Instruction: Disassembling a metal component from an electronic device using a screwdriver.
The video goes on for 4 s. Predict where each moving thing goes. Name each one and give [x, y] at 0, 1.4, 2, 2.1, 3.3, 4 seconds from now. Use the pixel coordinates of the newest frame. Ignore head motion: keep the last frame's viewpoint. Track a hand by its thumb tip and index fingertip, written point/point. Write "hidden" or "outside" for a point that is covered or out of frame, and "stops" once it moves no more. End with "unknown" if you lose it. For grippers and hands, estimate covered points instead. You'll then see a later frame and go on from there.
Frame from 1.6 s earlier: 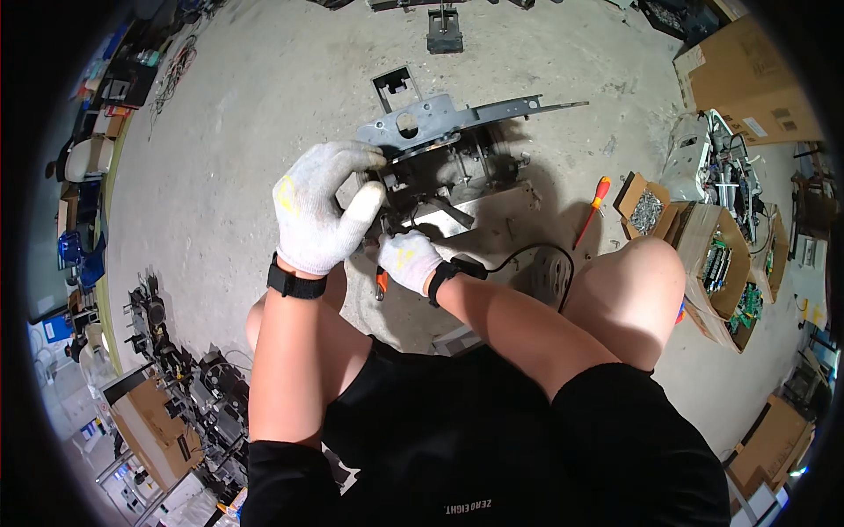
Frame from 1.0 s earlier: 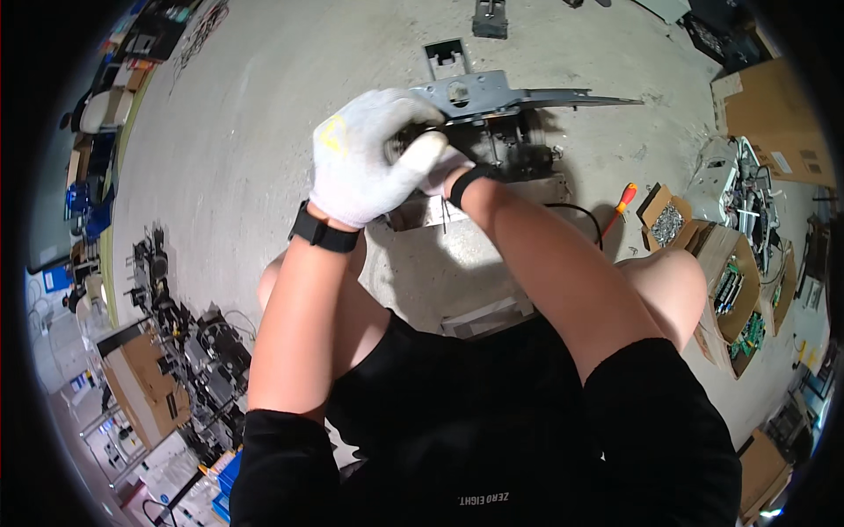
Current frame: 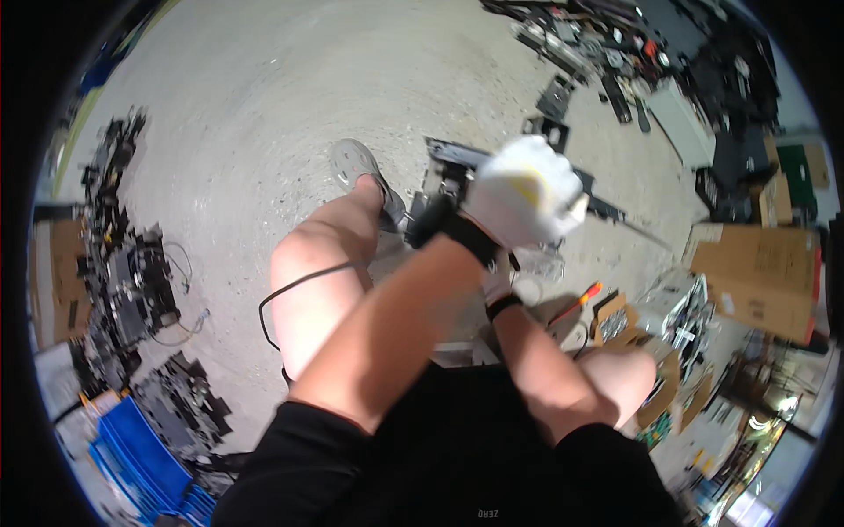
metal chassis assembly with pulleys: [472, 188] [472, 197] [431, 185] [448, 195] hidden hidden
orange-handled adjustable wrench: hidden [497, 214] [500, 239] [495, 241] [479, 232] [467, 272]
left hand: [575, 205]/[560, 196] [664, 237]/[664, 228] [418, 154]/[413, 142] [383, 155]/[376, 146] unknown
right hand: [462, 253]/[463, 240] [475, 217]/[478, 206] [480, 242]/[485, 229] [476, 242]/[481, 229] [462, 238]/[467, 227] [465, 263]/[466, 244]

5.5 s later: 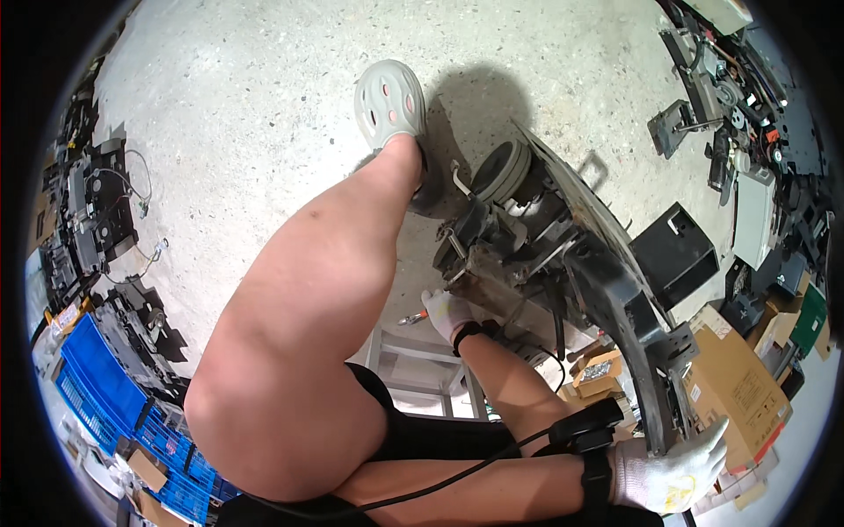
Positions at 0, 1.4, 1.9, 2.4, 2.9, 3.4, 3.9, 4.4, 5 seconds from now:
metal chassis assembly with pulleys: [554, 250] hidden [552, 237] [551, 236] [551, 237] [550, 237] [545, 239] [574, 291] [545, 288]
orange-handled adjustable wrench: [425, 312] [498, 336] [502, 347] [509, 348] [507, 348] [511, 344] [509, 346] [470, 327] [482, 325]
right hand: [438, 304]/[437, 301] [494, 324]/[511, 318] [503, 299]/[517, 313] [509, 316]/[515, 309] [510, 303]/[520, 311] [514, 302]/[525, 313] [510, 303]/[521, 315] [494, 281]/[494, 292] [487, 278]/[497, 287]

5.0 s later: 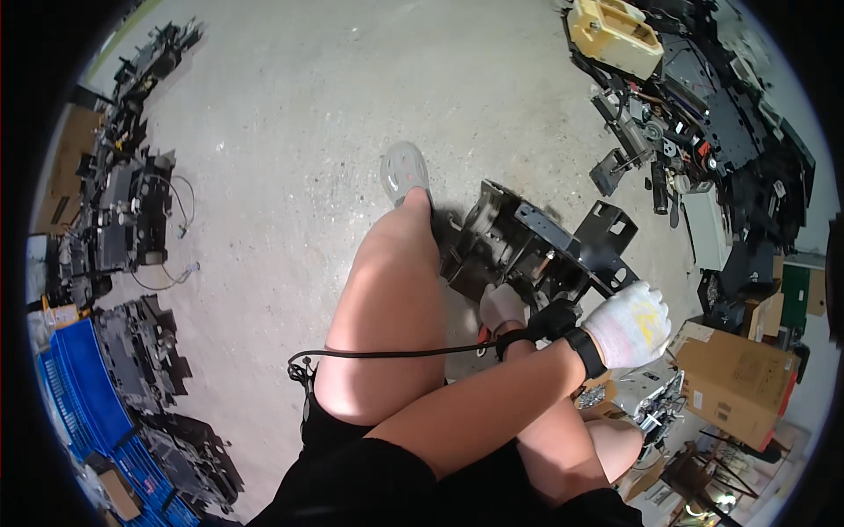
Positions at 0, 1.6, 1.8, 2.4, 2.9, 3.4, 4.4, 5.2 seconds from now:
metal chassis assembly with pulleys: [525, 250] [531, 242] [528, 241] [528, 239] [528, 238] [525, 239] [627, 277] [625, 321]
orange-handled adjustable wrench: [485, 327] [509, 322] [512, 323] [499, 321] [503, 322] [497, 322] hidden [429, 261]
left hand: [662, 343]/[646, 331] [683, 336]/[667, 328] [682, 333]/[665, 328] [684, 333]/[667, 329] [686, 332]/[671, 328] [688, 330]/[672, 326] [644, 327]/[642, 314] [632, 278]/[624, 272]
right hand: [486, 284]/[494, 297] [505, 293]/[507, 294] [506, 296]/[509, 296] [496, 299]/[501, 302] [501, 289]/[505, 299] [497, 288]/[503, 301] [462, 274]/[459, 276] [452, 242]/[431, 244]

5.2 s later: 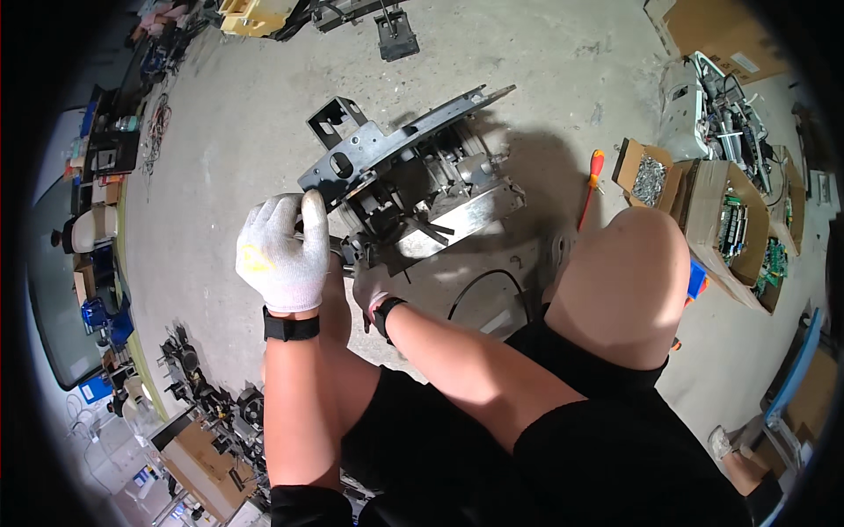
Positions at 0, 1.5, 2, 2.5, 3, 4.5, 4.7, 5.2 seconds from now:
metal chassis assembly with pulleys: [406, 182] [396, 187] [397, 186] [381, 189] [381, 186] [364, 201] stops
orange-handled adjustable wrench: [363, 283] hidden hidden hidden hidden [484, 212] [484, 209] [482, 204]
left hand: [303, 199]/[299, 207] [302, 195]/[297, 203] [303, 196]/[297, 206] [308, 193]/[304, 209] [316, 185]/[310, 197] stops
right hand: [354, 258]/[353, 273] [481, 185]/[480, 182] [482, 197]/[481, 192] [491, 201]/[491, 196] [496, 184]/[493, 182] [486, 220]/[486, 200] [479, 228]/[481, 198] [484, 218]/[485, 201]

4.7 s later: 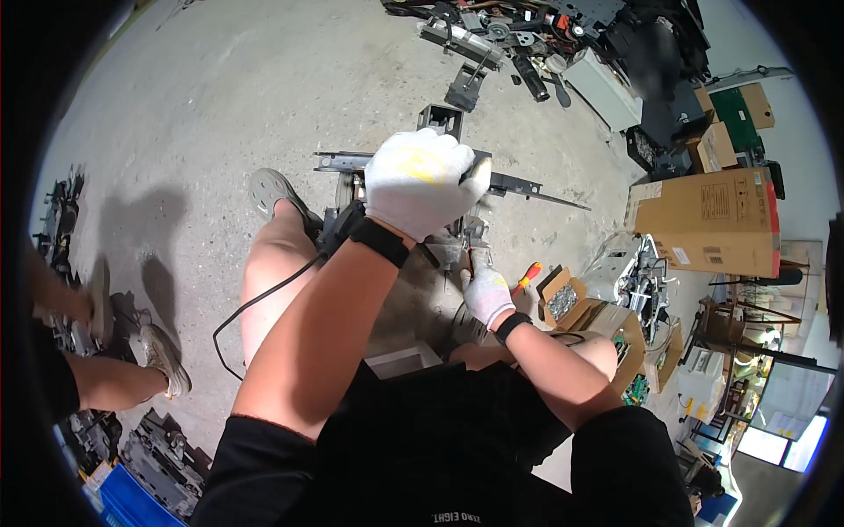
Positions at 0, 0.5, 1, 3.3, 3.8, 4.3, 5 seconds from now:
metal chassis assembly with pulleys: [446, 200] [443, 199] [437, 199] [426, 205] stops
orange-handled adjustable wrench: [475, 261] [477, 257] [485, 208] hidden hidden [479, 210] [474, 207]
thin dark hex key: hidden hidden hidden [422, 250] [450, 243] [450, 243] [448, 249]
left hand: [480, 164]/[461, 169] [476, 164]/[461, 169] [469, 173]/[452, 179] [397, 270]/[396, 271] [427, 265]/[425, 265] [441, 260]/[443, 268] [442, 264]/[438, 268]
right hand: [465, 272]/[476, 252] [474, 267]/[477, 255] [475, 203]/[480, 218] [469, 205]/[467, 195] [476, 213]/[473, 195] [471, 204]/[476, 205] [468, 203]/[474, 204]

